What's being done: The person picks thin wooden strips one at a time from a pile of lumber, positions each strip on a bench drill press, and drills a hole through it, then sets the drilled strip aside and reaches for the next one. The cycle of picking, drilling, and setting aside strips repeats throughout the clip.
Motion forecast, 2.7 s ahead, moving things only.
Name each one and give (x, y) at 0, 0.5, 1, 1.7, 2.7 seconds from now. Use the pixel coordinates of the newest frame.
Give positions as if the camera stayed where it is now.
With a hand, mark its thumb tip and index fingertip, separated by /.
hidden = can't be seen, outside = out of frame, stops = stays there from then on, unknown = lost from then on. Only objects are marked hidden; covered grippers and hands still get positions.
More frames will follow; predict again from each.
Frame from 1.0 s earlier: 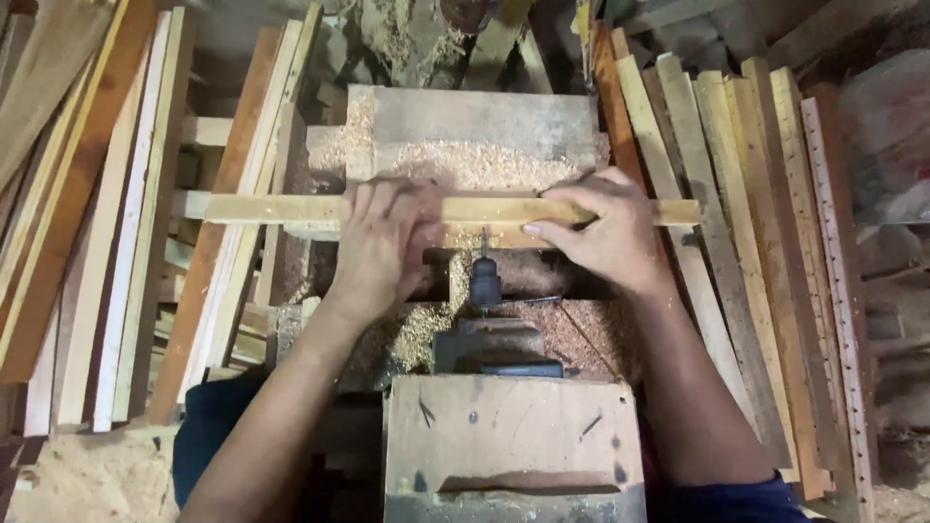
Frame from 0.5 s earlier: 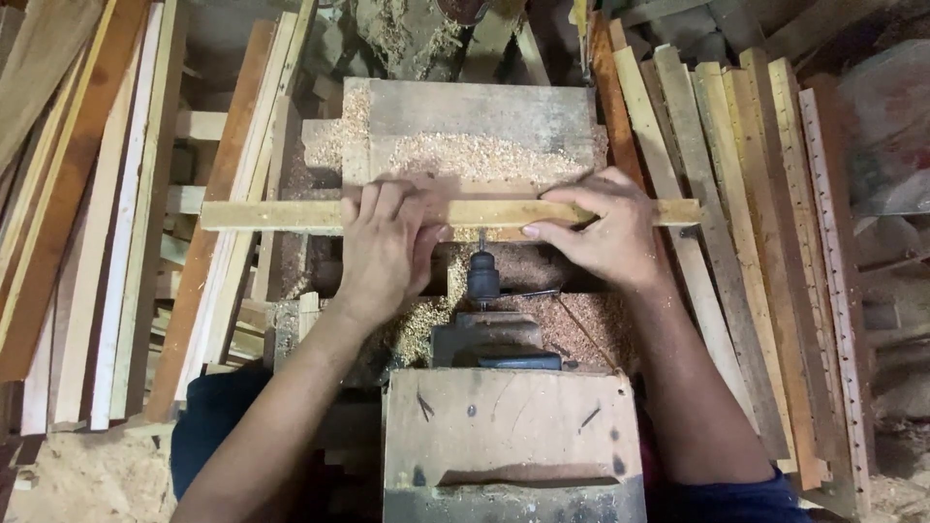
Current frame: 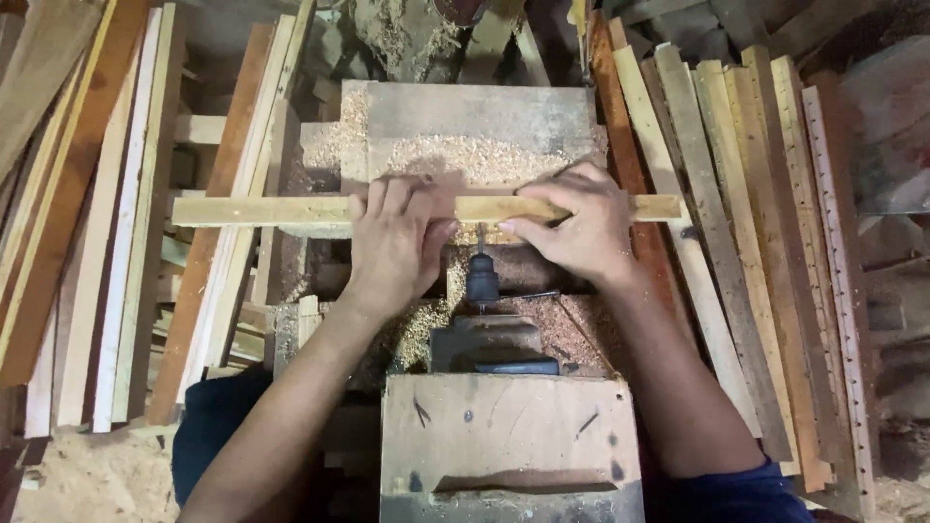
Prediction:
thin light wooden strip: (427, 209) (427, 213) (400, 207) (388, 203) (358, 203)
left hand: (452, 225)/(433, 201) (450, 232)/(433, 217) (445, 228)/(427, 204) (429, 223)/(414, 202) (465, 219)/(446, 211)
right hand: (511, 225)/(521, 200) (509, 228)/(523, 200) (526, 223)/(538, 195) (528, 221)/(542, 187) (509, 220)/(525, 192)

